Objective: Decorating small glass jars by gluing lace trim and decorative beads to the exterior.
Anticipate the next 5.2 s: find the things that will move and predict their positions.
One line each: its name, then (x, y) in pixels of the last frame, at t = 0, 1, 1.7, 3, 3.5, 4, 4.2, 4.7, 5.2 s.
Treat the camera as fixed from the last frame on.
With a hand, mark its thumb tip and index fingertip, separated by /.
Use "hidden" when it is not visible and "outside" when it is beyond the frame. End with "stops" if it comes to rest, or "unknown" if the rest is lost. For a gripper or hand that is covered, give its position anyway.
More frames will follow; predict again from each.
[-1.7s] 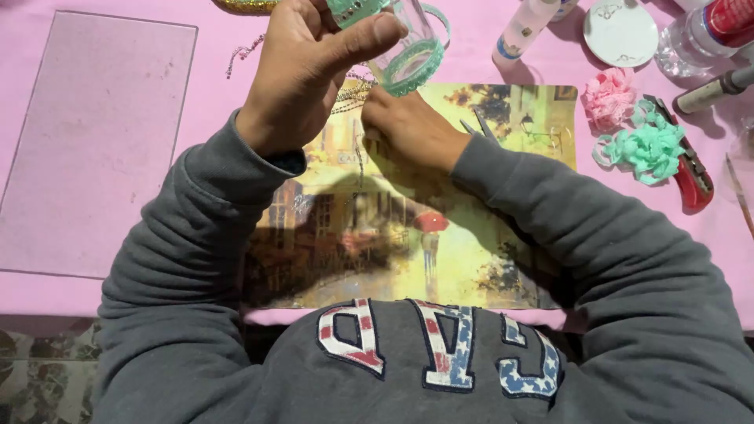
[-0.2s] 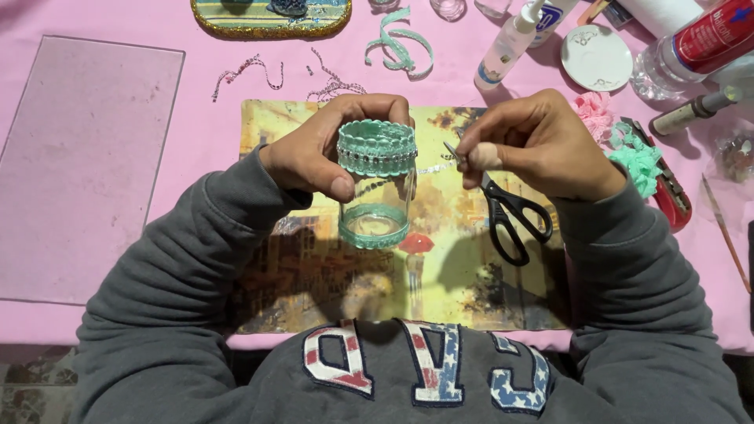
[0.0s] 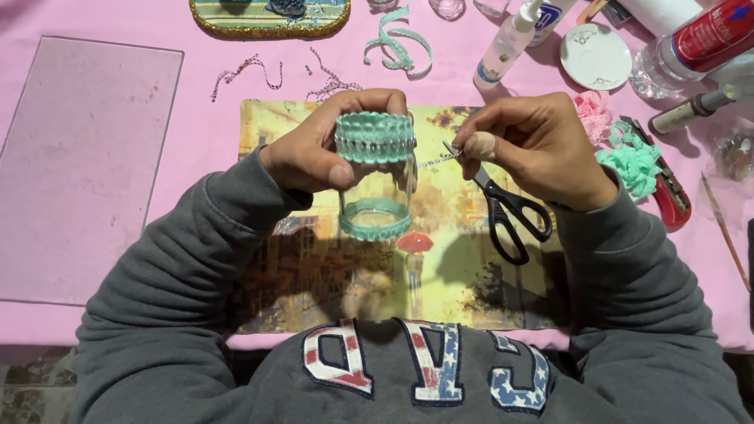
glass jar with mint lace trim: (375, 177) (375, 122) (359, 86) (340, 64) (337, 63) (299, 43) (294, 37) (283, 27) (359, 56)
long silver rhinestone chain: (333, 90) hidden hidden (380, 62) (369, 96) (355, 82) (384, 70) (555, 108) (543, 190)
short silver rhinestone chain: (436, 159) (439, 129) (440, 113) (435, 144) stops
left hand: (349, 180)/(395, 144) (353, 112)/(404, 74) (335, 69)/(382, 63) (309, 37)/outside (313, 56)/(355, 13) (247, 18)/outside unknown
right hand: (463, 144)/(456, 142) (470, 130)/(464, 131) (483, 103)/(490, 111) (393, 50)/(389, 52) (377, 45)/(367, 43) (386, 93)/(382, 86) (460, 106)/(447, 97) (664, 129)/(651, 131) (561, 165)/(541, 165)

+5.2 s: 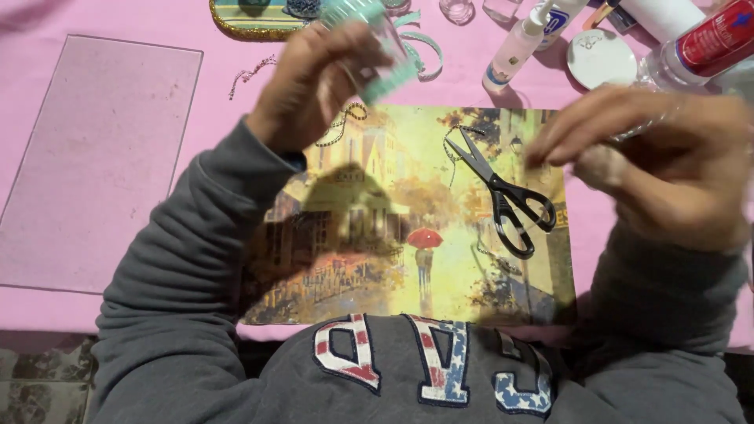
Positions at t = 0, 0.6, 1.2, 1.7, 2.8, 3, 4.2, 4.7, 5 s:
glass jar with mint lace trim: (371, 47) (419, 126) (440, 136) (446, 141) (432, 122) (428, 129) (427, 140) (445, 144) (442, 142)
long silver rhinestone chain: (565, 177) (488, 203) (491, 196) (491, 195) (495, 192) (492, 191) (491, 193) stops
left hand: (362, 41)/(364, 47) (428, 123)/(417, 108) (436, 138)/(436, 80) (441, 158)/(443, 84) (418, 114)/(413, 116) (429, 136)/(439, 112) (439, 165)/(452, 121) (439, 168)/(458, 121) (433, 163)/(455, 119)
right hand: (576, 157)/(555, 158) (522, 155)/(505, 149) (536, 149)/(530, 144) (540, 147)/(534, 151) (531, 126)/(533, 133) (529, 128)/(531, 135) (518, 144)/(520, 143) (527, 154)/(530, 155) (515, 163)/(518, 167)

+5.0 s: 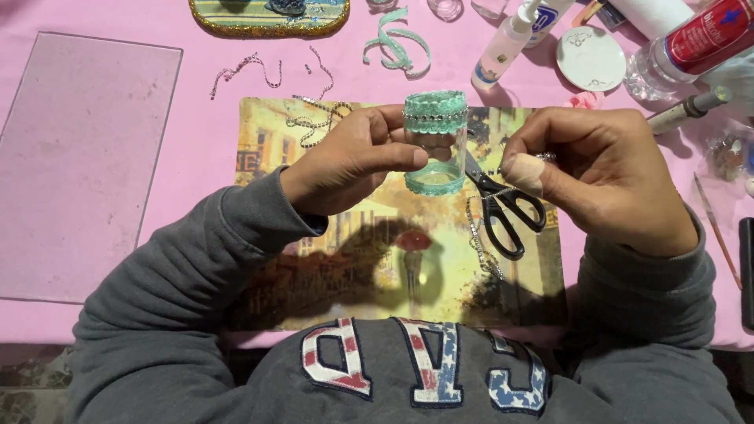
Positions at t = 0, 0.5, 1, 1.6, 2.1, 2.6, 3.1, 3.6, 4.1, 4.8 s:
glass jar with mint lace trim: (435, 143) (435, 135) (430, 130) (430, 132) (428, 128) (426, 127) (429, 129) (429, 126) (432, 132) (425, 129)
long silver rhinestone chain: (481, 197) (471, 201) (468, 201) (467, 203) (466, 204) (472, 194) (475, 194) (474, 198) (472, 194) (467, 194)
left hand: (427, 163)/(448, 120) (428, 157)/(442, 114) (425, 153)/(444, 110) (427, 153)/(441, 110) (427, 151)/(429, 115) (421, 152)/(439, 102) (420, 155)/(447, 101) (417, 151)/(445, 99) (416, 159)/(448, 104) (411, 145)/(449, 114)
right hand: (508, 164)/(511, 168) (477, 177)/(479, 181) (465, 169)/(476, 168) (451, 169)/(473, 172) (445, 165)/(475, 145) (485, 152)/(505, 137) (484, 156)/(510, 141) (492, 174)/(517, 160) (479, 161)/(505, 147) (477, 156)/(487, 136)

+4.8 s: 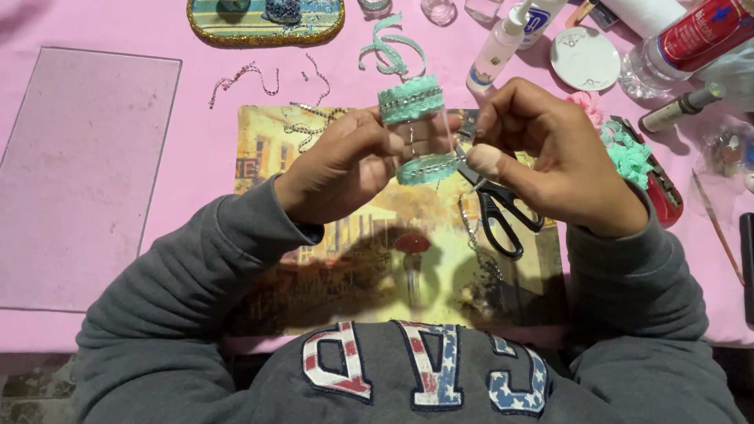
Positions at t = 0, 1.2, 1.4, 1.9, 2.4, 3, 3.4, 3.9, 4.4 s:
glass jar with mint lace trim: (418, 131) (421, 134) (423, 132) (418, 148) (412, 163) (415, 172) (417, 171) (414, 184) (411, 185)
long silver rhinestone chain: (462, 194) (471, 196) (470, 193) (475, 154) (471, 181) stops
left hand: (404, 147)/(442, 116) (422, 150)/(439, 109) (419, 144)/(439, 107) (420, 173)/(432, 115) (420, 198)/(425, 147) (423, 205)/(426, 155) (423, 204)/(429, 154) (412, 217)/(432, 166) (404, 208)/(430, 174)
right hand: (470, 156)/(480, 136) (462, 161)/(471, 163) (460, 158)/(470, 153) (477, 156)/(486, 147) (489, 168)/(496, 165) (468, 160)/(475, 160) (467, 158)/(477, 160) (479, 172)/(477, 166) (472, 164)/(476, 164)

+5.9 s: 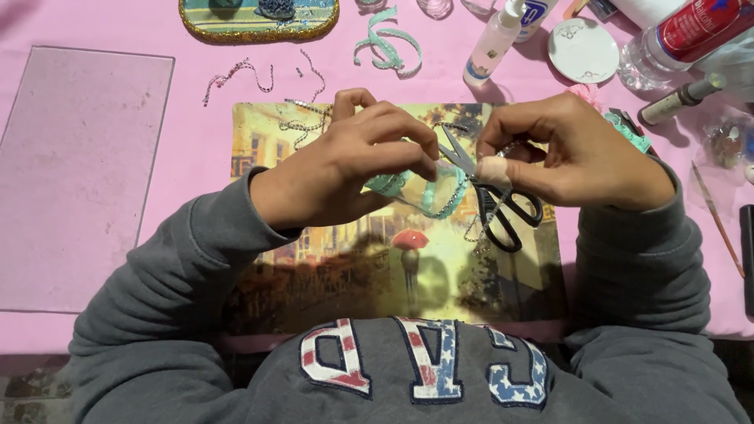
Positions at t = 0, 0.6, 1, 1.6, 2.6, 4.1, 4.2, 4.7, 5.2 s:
glass jar with mint lace trim: (418, 186) (423, 189) (425, 198) (431, 188) (433, 190) (420, 192) (420, 184) (427, 159) (422, 123)
long silver rhinestone chain: (470, 180) (470, 186) (468, 189) (476, 188) (472, 187) (444, 213) (436, 212) (435, 200) (431, 203)
left hand: (393, 174)/(427, 177) (410, 165)/(428, 191) (419, 177)/(431, 194) (435, 187)/(422, 207) (425, 213)/(419, 225) (420, 181)/(433, 178) (422, 179)/(432, 172) (407, 143)/(448, 137) (436, 161)/(422, 102)
right hand: (478, 172)/(483, 166) (473, 172)/(477, 165) (470, 176)/(471, 165) (485, 174)/(486, 164) (473, 166)/(476, 161) (444, 179)/(382, 122) (444, 176)/(387, 116) (450, 169)/(389, 113) (417, 161)/(455, 44)

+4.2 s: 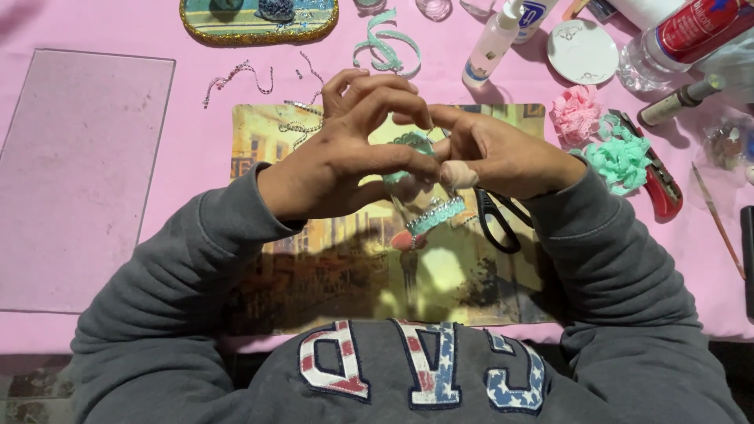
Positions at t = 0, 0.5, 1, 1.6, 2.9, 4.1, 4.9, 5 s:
glass jar with mint lace trim: (422, 186) (430, 161) (424, 125) (382, 114) (396, 123) (399, 128) (397, 128) (393, 125)
long silver rhinestone chain: (438, 214) (437, 202) (433, 206) (416, 190) (440, 182) (440, 169) stops
left hand: (424, 181)/(434, 174) (409, 145)/(450, 140) (438, 163)/(425, 105) (393, 116)/(396, 90) (416, 131)/(401, 93) (407, 130)/(411, 107) (403, 137)/(409, 92) (402, 137)/(402, 88)
right hand: (446, 179)/(389, 118) (452, 171)/(392, 116) (419, 163)/(457, 47) (446, 173)/(390, 205) (439, 182)/(444, 181) (458, 158)/(453, 149) (435, 183)/(445, 173) (435, 181)/(444, 167)

